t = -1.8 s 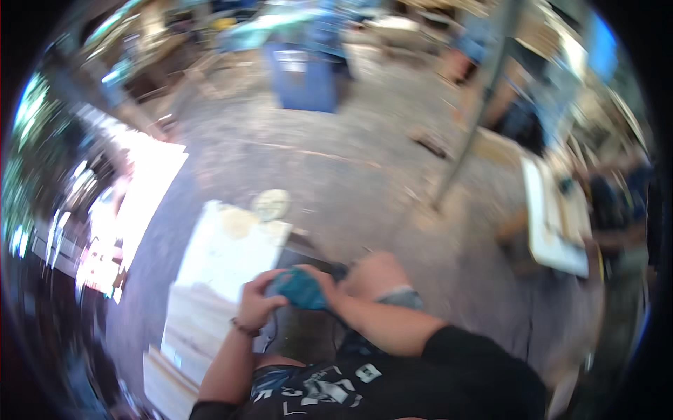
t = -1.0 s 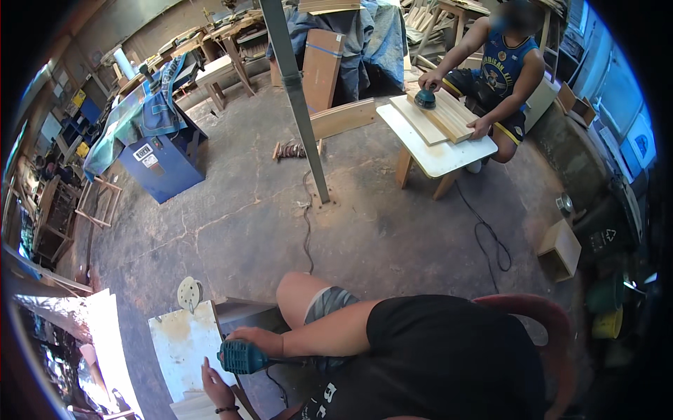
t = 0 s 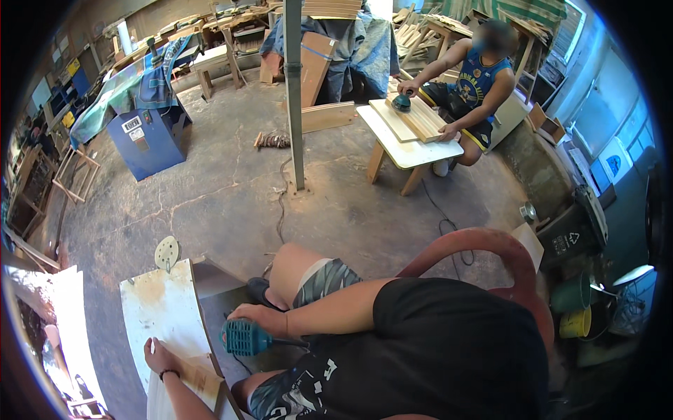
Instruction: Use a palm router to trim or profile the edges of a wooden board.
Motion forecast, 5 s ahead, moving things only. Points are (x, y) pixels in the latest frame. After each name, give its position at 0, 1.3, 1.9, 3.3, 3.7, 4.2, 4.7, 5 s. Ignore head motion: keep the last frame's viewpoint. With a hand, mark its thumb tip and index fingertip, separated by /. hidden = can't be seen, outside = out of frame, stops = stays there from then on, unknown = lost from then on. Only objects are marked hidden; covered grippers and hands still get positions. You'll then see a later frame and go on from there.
teal corded palm router: (245, 337) (251, 326) (262, 314) (260, 305) (258, 315) (257, 309) (254, 317) (254, 318)
pale laminated wooden board: (184, 394) (187, 395) (184, 379) (183, 385) (185, 384) (184, 377) stops
left hand: (155, 341)/(152, 340) (196, 354)/(175, 355) (169, 358)/(154, 359) (193, 368)/(174, 372) (172, 346)/(154, 344) (156, 390)/(145, 398) outside outside
right hand: (242, 332)/(229, 321) (246, 315)/(229, 320) (267, 337)/(245, 306) (262, 325)/(246, 297) (262, 327)/(242, 310) (258, 324)/(243, 301) (250, 319)/(236, 312) (260, 336)/(242, 313)

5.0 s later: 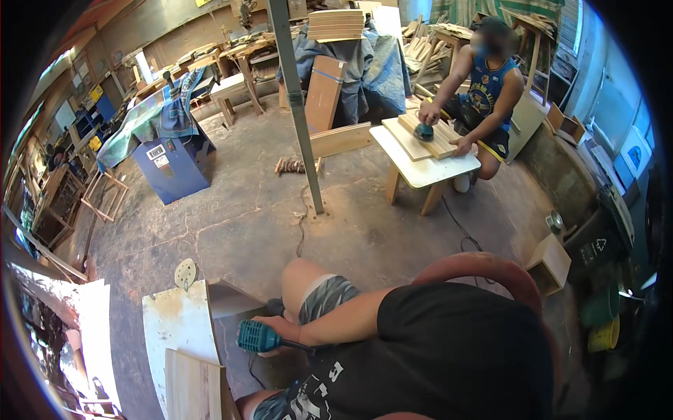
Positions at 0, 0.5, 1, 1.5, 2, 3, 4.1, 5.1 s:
teal corded palm router: (257, 336) (253, 348) (276, 326) (271, 332) (267, 336) (258, 336) (193, 332) (160, 342)
pale laminated wooden board: (195, 390) (196, 395) (194, 401) (203, 410) (200, 402) stops
left hand: outside (208, 377)/(191, 379) outside outside outside (251, 373)/(228, 366) outside outside
right hand: (260, 353)/(245, 330) (258, 361)/(238, 339) (277, 341)/(272, 345) (270, 348)/(259, 335) (269, 352)/(258, 340) (265, 360)/(248, 347) (205, 349)/(186, 342) (164, 352)/(160, 347)

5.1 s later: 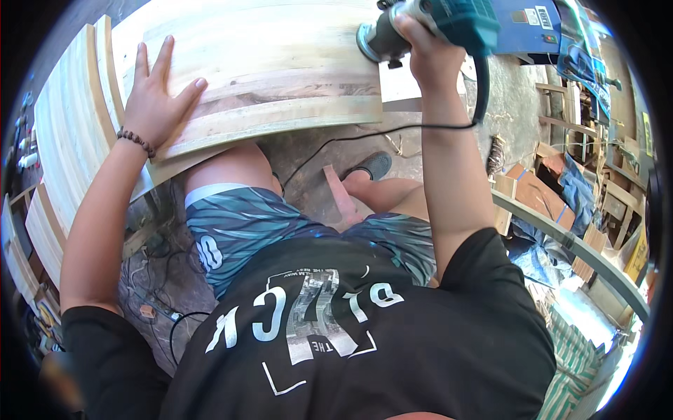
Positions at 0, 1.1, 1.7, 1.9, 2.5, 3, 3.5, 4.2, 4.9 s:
teal corded palm router: (426, 23) outside (423, 56) (432, 107) (446, 213) (416, 196) (415, 190) (424, 198) (413, 184)
left hand: (199, 80)/(171, 35) (198, 80)/(168, 38) (196, 79)/(174, 43) (199, 77)/(168, 36) (347, 112)/(358, 83) (405, 148)/(411, 132) (422, 184)/(429, 165) (447, 201)/(451, 166) (350, 87)/(347, 83)
right hand: (401, 21)/(407, 12) outside (393, 52)/(398, 47) (394, 114)/(403, 96) (418, 214)/(431, 198) (399, 205)/(424, 177) (394, 192)/(421, 173) (399, 201)/(435, 181) (410, 190)/(428, 174)

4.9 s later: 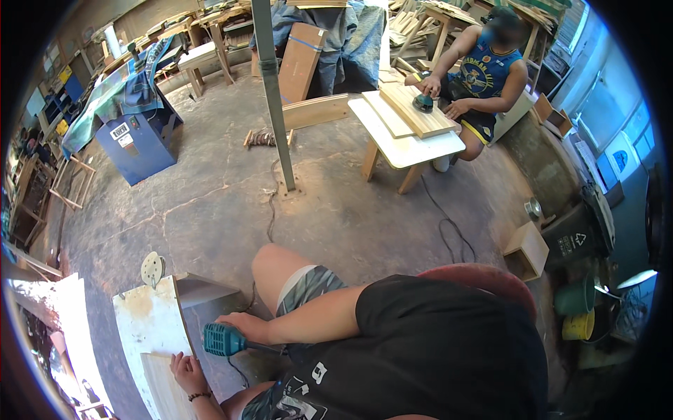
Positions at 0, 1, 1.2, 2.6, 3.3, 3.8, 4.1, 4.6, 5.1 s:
teal corded palm router: (223, 339) (221, 338) (222, 340) (231, 336) (243, 331) (223, 354) (220, 352) (214, 355) (170, 344)
pale laminated wooden board: (172, 391) (172, 391) (172, 391) (185, 393) (186, 400) stops
left hand: (191, 361)/(190, 360) (173, 313)/(171, 311) (166, 356)/(150, 352) (160, 385)/(151, 398) (162, 397)/(152, 405) (208, 371)/(200, 355) (204, 370)/(199, 355) (202, 373)/(192, 366) outside
right hand: (227, 341)/(215, 325) (228, 346)/(215, 330) (224, 339)/(217, 332) (231, 333)/(235, 335) (251, 354)/(233, 338) (236, 370)/(216, 350) (233, 367)/(213, 345) (226, 370)/(209, 352) (182, 361)/(163, 352)

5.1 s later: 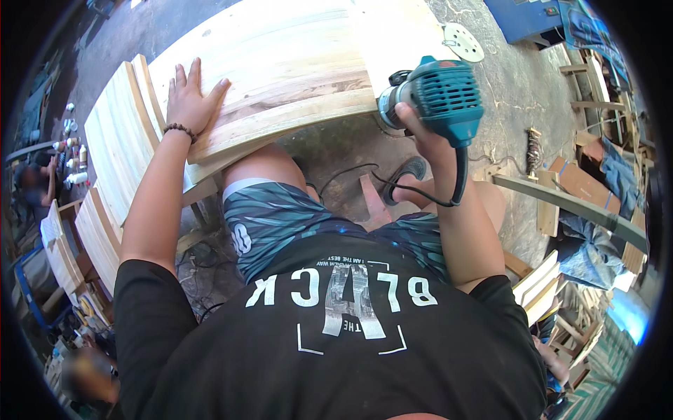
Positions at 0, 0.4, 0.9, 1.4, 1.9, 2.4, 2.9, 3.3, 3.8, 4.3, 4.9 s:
teal corded palm router: (434, 101) (433, 86) (415, 70) outside outside outside (398, 41) (407, 72) (479, 192) (463, 181) (457, 178)
left hand: (226, 84)/(196, 60) (226, 84)/(196, 60) (226, 87)/(200, 60) (227, 89)/(201, 58) (227, 89)/(200, 59) (227, 85)/(199, 59) (227, 82)/(199, 57) (227, 82)/(198, 56) (246, 71)/(211, 57) (374, 96)/(367, 76) (344, 69)/(348, 41)
right hand: (399, 110)/(413, 79) (403, 96)/(418, 62) (386, 83)/(405, 46) outside outside outside (369, 49)/(379, 37) (370, 84)/(376, 69) (446, 192)/(468, 165) (438, 186)/(471, 169) (433, 187)/(466, 167)

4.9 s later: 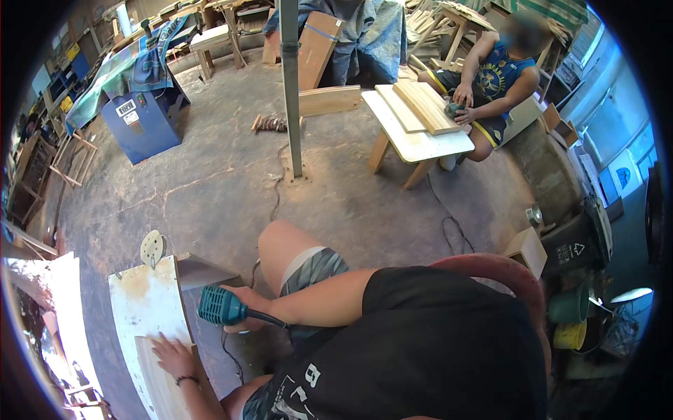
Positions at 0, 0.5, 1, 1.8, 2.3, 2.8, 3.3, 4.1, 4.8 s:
teal corded palm router: (222, 306) (221, 315) (227, 306) (229, 311) (231, 294) (223, 294) (227, 286) (222, 287) (225, 292)
pale laminated wooden board: (170, 380) (170, 380) (170, 380) (170, 380) (176, 392) (176, 395) (150, 386) (175, 406) (191, 397)
left hand: (176, 346)/(158, 337) (192, 352)/(183, 340) (200, 298)/(209, 298) (203, 314)/(198, 298) (207, 365)/(175, 357) (191, 388)/(165, 367) (129, 388)/(118, 390) outside (217, 410)/(200, 412)
right hand: (228, 328)/(214, 298) (229, 335)/(215, 308) (236, 330)/(219, 299) (237, 329)/(222, 300) (229, 315)/(227, 308) (221, 315)/(219, 305) (223, 305)/(219, 295) (218, 303)/(215, 295) (221, 304)/(220, 298)

